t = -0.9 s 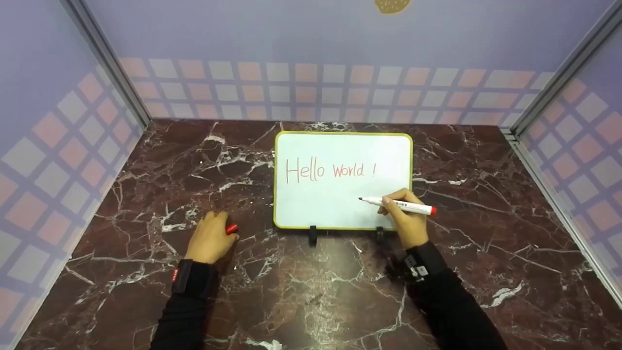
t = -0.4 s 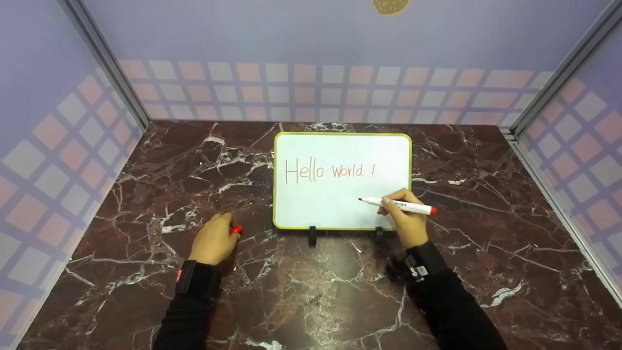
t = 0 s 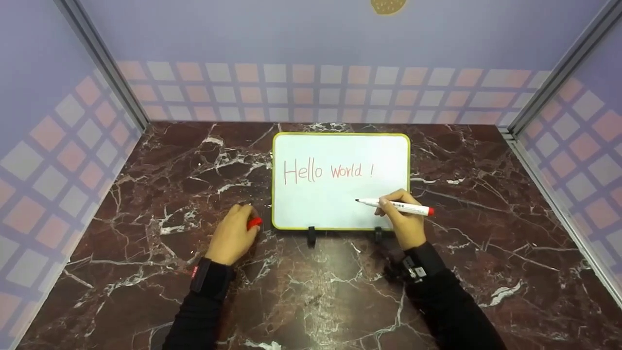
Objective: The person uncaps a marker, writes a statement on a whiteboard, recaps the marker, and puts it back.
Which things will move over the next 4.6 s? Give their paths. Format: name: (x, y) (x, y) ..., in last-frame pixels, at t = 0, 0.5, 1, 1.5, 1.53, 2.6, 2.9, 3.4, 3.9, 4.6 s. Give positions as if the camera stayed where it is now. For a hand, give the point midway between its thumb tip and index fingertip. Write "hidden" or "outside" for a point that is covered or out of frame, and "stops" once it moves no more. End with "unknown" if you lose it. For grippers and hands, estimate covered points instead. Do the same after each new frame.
white marker with red end: (396, 206) (391, 208) (377, 216) (374, 221) (374, 221) (376, 221) (376, 222) (367, 217) (356, 211) hidden
red marker cap: (254, 223) (294, 210) (322, 214) (333, 219) (333, 219) (340, 219) (339, 221) (330, 215) (321, 209) hidden
left hand: (255, 218) (297, 209) (326, 212) (337, 218) (338, 218) (342, 216) (341, 218) (333, 213) (323, 206) unknown
right hand: (378, 198) (372, 200) (359, 208) (351, 215) (351, 215) (352, 215) (351, 217) (350, 212) (360, 208) unknown

